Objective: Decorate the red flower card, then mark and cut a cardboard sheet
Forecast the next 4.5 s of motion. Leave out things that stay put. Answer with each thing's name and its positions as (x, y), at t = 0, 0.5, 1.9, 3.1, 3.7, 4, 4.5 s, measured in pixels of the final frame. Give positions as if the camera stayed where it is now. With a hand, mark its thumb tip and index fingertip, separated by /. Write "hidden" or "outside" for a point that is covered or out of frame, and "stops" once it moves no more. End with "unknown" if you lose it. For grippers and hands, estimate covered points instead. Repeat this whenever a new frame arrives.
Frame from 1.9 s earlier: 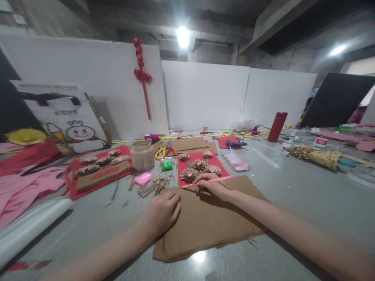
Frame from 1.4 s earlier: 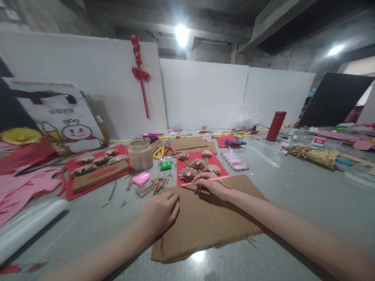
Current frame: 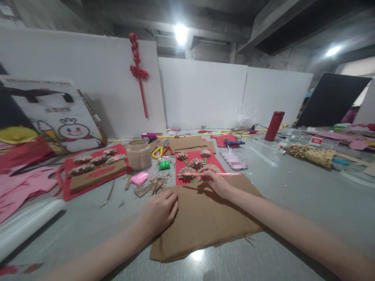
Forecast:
pink pencil: (211, 174) (261, 144) (246, 167) (213, 170) (207, 175) stops
right hand: (204, 174)/(202, 173) (246, 137)/(245, 137) (230, 166)/(235, 174) (202, 170)/(209, 173) (195, 178)/(200, 178) stops

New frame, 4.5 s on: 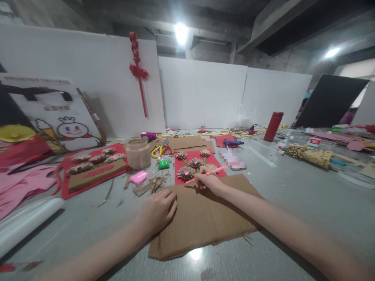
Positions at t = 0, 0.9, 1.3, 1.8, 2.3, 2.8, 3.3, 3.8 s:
pink pencil: (207, 175) (209, 172) (210, 172) (211, 173) (234, 161) (260, 170) (259, 168) (234, 217)
left hand: (175, 201)/(176, 201) (182, 206)/(190, 208) (181, 206)/(188, 211) (185, 227)/(196, 206) (188, 233)/(200, 210) unknown
right hand: (195, 176)/(201, 177) (199, 170)/(205, 174) (199, 170)/(205, 174) (199, 170)/(204, 174) (214, 157)/(216, 158) (243, 166)/(244, 171) (242, 164)/(248, 177) (208, 209)/(202, 209)

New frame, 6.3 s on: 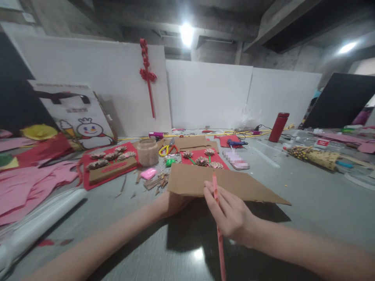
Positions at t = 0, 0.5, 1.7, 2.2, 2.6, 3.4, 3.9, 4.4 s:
large brown cardboard sheet: (223, 183) (235, 178) (237, 159) (240, 168) (241, 168) (241, 181) (243, 193) (236, 192)
pink pencil: (219, 225) (247, 222) (245, 185) (238, 192) (240, 198) (244, 212) (239, 225) (234, 225)
left hand: (196, 195)/(203, 189) (189, 200)/(199, 197) (209, 196)/(209, 175) (211, 198)/(215, 174) (210, 200)/(213, 176) (186, 174)/(189, 172) (185, 198)/(188, 196) (191, 213)/(199, 203)
right hand: (216, 204)/(206, 191) (237, 199)/(227, 187) (245, 173)/(235, 156) (238, 177)/(227, 167) (239, 181)/(229, 171) (240, 197)/(227, 186) (231, 215)/(220, 207) (222, 214)/(212, 207)

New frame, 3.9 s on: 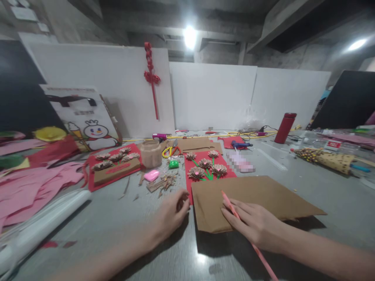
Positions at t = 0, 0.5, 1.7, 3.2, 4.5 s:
large brown cardboard sheet: (249, 198) (241, 197) (240, 197) (238, 198) (240, 202)
pink pencil: (246, 233) (240, 232) (238, 232) (236, 232) (224, 176)
left hand: (188, 202)/(192, 200) (194, 218)/(203, 208) (194, 224)/(201, 212) stops
right hand: (237, 222)/(224, 213) (227, 220)/(216, 212) (226, 220)/(216, 211) (225, 223)/(215, 214) (212, 177)/(216, 181)

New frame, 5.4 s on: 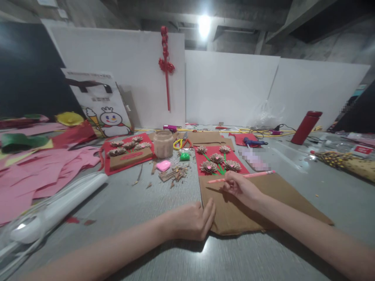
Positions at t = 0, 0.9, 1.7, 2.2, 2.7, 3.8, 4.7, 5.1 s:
pink pencil: (240, 177) (229, 181) (231, 180) (236, 175) (244, 181) (254, 177) (250, 181) (253, 178)
right hand: (225, 179)/(230, 181) (222, 184)/(223, 186) (224, 184)/(225, 187) (228, 177)/(227, 179) (224, 188)/(226, 190) (233, 185)/(236, 187) (232, 189)/(235, 190) (235, 186)/(238, 187)

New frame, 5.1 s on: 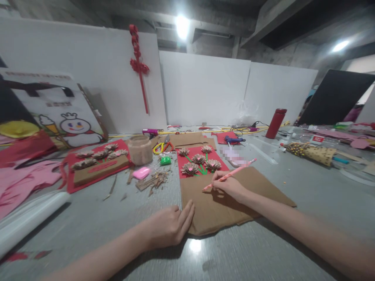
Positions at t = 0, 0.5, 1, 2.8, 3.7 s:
large brown cardboard sheet: (233, 198) (233, 198) (233, 198) (231, 197) (226, 185)
pink pencil: (229, 175) (228, 177) (231, 172) (266, 173) (275, 161)
left hand: (184, 222)/(194, 210) (184, 222)/(194, 211) (184, 222)/(194, 211) (180, 223)/(193, 212) (171, 184)/(182, 172)
right hand: (214, 185)/(217, 186) (213, 186)/(216, 187) (215, 184)/(219, 185) (259, 173)/(259, 173) (262, 165)/(272, 168)

